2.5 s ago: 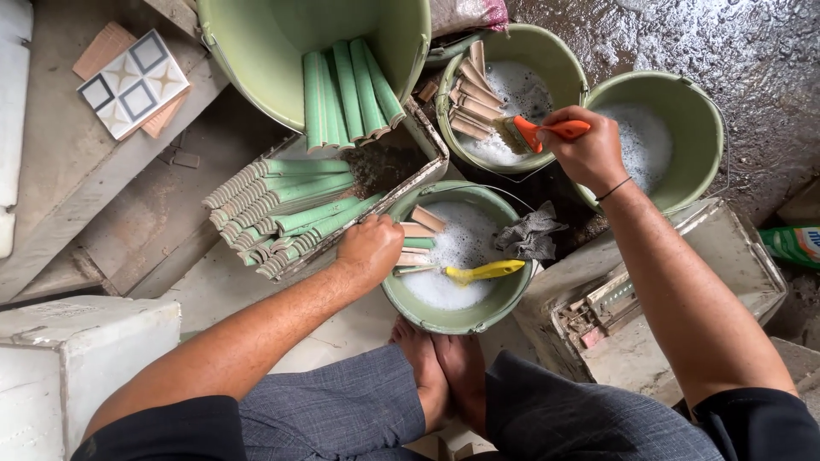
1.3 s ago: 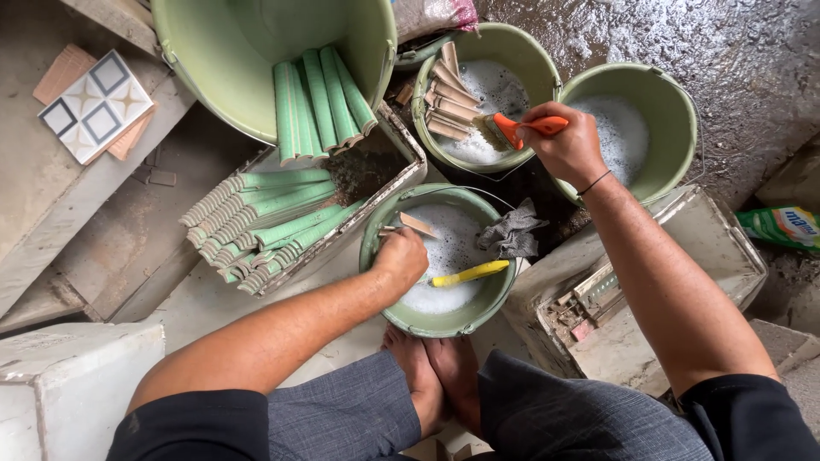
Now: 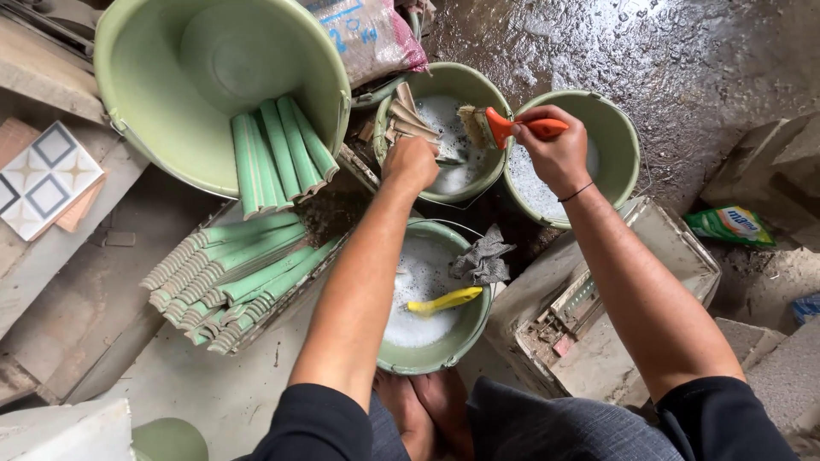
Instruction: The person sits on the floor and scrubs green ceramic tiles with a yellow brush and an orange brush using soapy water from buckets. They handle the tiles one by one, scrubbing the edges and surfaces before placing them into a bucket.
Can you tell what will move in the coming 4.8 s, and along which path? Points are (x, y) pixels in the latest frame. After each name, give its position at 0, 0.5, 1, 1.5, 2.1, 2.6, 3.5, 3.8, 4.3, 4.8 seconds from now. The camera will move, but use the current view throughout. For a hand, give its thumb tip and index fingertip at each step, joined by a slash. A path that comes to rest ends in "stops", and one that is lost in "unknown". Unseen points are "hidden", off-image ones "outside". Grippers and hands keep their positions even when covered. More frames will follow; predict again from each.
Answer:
orange-handled paintbrush: (510, 127) (466, 129) (488, 124) (439, 148) (454, 163) (454, 162) (455, 165) (445, 146) stops
green ceramic trim tile: (433, 154) (425, 128) (416, 145) (408, 126) (419, 136) (418, 134) (415, 135) (425, 144) stops
left hand: (432, 169)/(442, 166) (412, 116)/(409, 112) (406, 106)/(406, 96) (383, 101)/(403, 98) (392, 101)/(408, 100) (393, 100)/(407, 100) (381, 100)/(393, 97) (383, 102)/(397, 100) stops
right hand: (512, 126)/(515, 115) (458, 136)/(458, 128) (485, 125)/(486, 115) (435, 157)/(435, 153) (452, 170)/(450, 165) (454, 170)/(452, 167) (460, 173)/(458, 172) (437, 155)/(434, 153) stops

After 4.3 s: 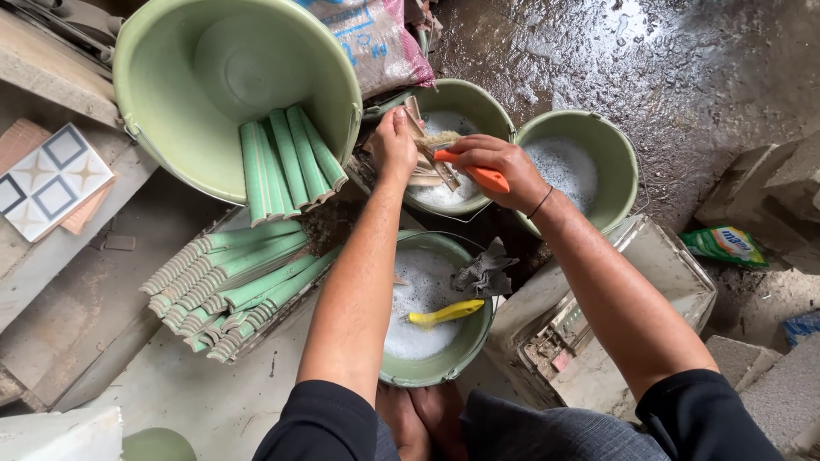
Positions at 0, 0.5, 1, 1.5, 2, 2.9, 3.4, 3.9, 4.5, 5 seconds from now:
orange-handled paintbrush: (461, 163) (460, 158) (457, 157) (453, 157) (476, 149) (491, 131) (511, 117) (492, 110) (504, 113) (492, 138)
left hand: (396, 112)/(408, 110) (398, 113)/(411, 112) (400, 113)/(412, 112) (399, 113)/(410, 112) (408, 118)/(415, 102) (431, 136)/(439, 117) (424, 131)/(438, 111) (444, 132)/(466, 142) (429, 131)/(445, 123) (417, 117)/(422, 94)
right hand: (457, 168)/(453, 169) (455, 165)/(451, 165) (455, 164)/(450, 165) (449, 167)/(445, 163) (471, 160)/(468, 152) (479, 136)/(482, 136) (503, 118)/(504, 115) (477, 124)/(481, 115) (494, 118)/(496, 106) (481, 139)/(485, 130)

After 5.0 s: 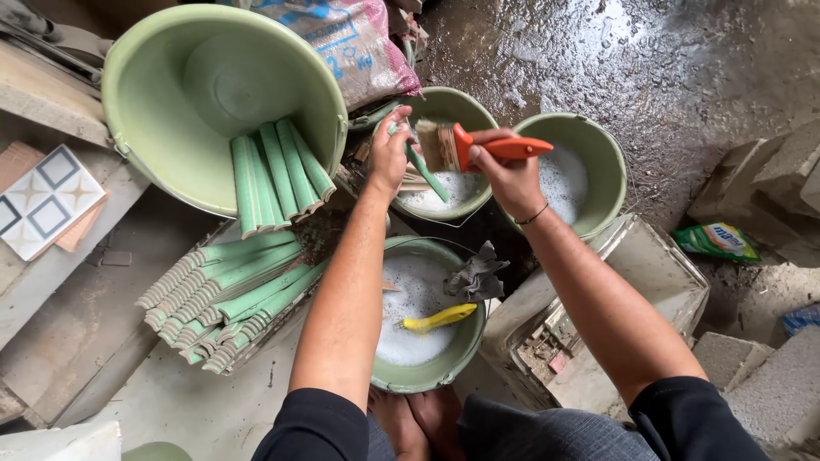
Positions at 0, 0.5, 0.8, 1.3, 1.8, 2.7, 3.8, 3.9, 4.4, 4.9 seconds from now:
orange-handled paintbrush: (479, 147) (481, 174) (458, 162) (461, 162) (461, 162) (503, 130) (447, 174) (456, 190) (479, 144) (481, 170)
green ceramic trim tile: (420, 165) (402, 145) (400, 143) (405, 146) (414, 156) (417, 155) (418, 172) (413, 169) (417, 155) (410, 147)
left hand: (406, 129)/(410, 107) (377, 114)/(383, 105) (379, 114)/(386, 106) (383, 115)/(392, 108) (389, 117)/(397, 110) (432, 127)/(425, 108) (383, 114)/(391, 98) (379, 114)/(385, 97) (377, 116)/(378, 93) (375, 115)/(380, 91)
right hand: (469, 149)/(472, 140) (475, 179)/(474, 173) (450, 166)/(451, 161) (453, 165)/(453, 161) (453, 167)/(453, 160) (492, 129)/(497, 124) (442, 182)/(440, 182) (452, 194)/(452, 196) (456, 150)/(460, 144) (480, 179)/(479, 174)

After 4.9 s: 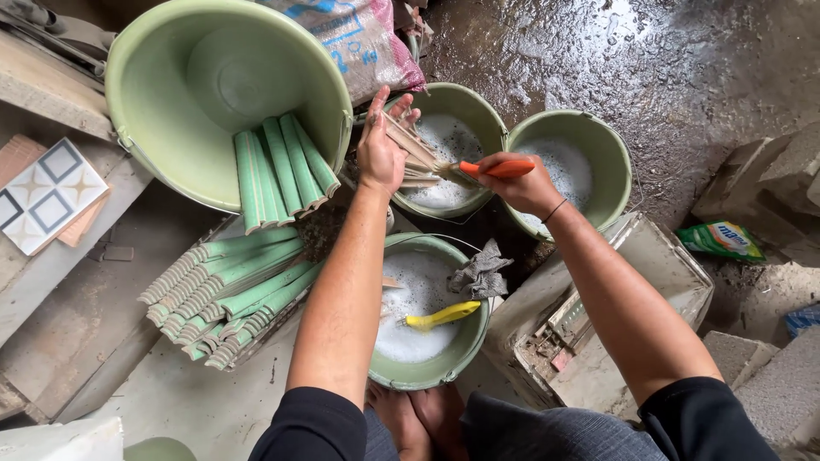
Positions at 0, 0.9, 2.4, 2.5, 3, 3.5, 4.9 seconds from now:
orange-handled paintbrush: (484, 169) (453, 148) (479, 158) (474, 138) (470, 156) (469, 165) (500, 151)
green ceramic trim tile: (413, 145) (415, 147) (412, 143) (416, 145) (410, 141) (411, 143) (433, 146)
left hand: (377, 112)/(383, 88) (368, 115)/(375, 92) (372, 111)/(378, 88) (373, 111)/(382, 87) (374, 108)/(386, 86) (371, 111)/(382, 88) (417, 119)/(428, 101)
right hand: (483, 178)/(482, 173) (442, 159)/(444, 151) (481, 167)/(480, 161) (465, 149)/(465, 142) (469, 159)/(471, 165) (468, 174)/(468, 170) (495, 155)/(496, 151)

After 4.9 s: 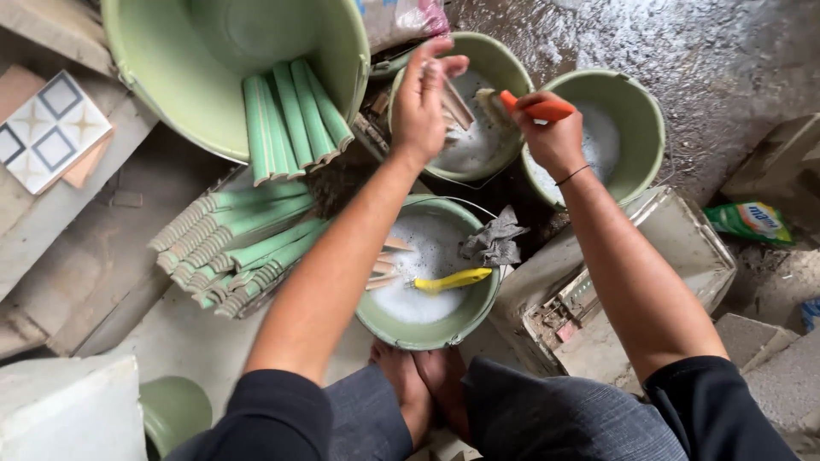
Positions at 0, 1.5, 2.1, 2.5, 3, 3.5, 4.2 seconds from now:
orange-handled paintbrush: (523, 108) (523, 118) (480, 89) (486, 104) (469, 105) (467, 120) (483, 124)
green ceramic trim tile: (451, 99) hidden (403, 263) stops
green ceramic trim tile: hidden (437, 125) (439, 132) (440, 127) (443, 108) (444, 99) (452, 113)
left hand: (436, 66)/(450, 45) (457, 134)/(453, 140) (432, 149)/(428, 155) (415, 131)/(417, 142) (417, 120)/(433, 120) (420, 115)/(437, 113) (421, 111)/(438, 111)
right hand: (516, 112)/(519, 108) (515, 127)/(517, 114) (480, 83)/(481, 77) (482, 108)/(483, 103) (468, 110)/(468, 97) (460, 127)/(460, 113) (481, 132)/(478, 123)

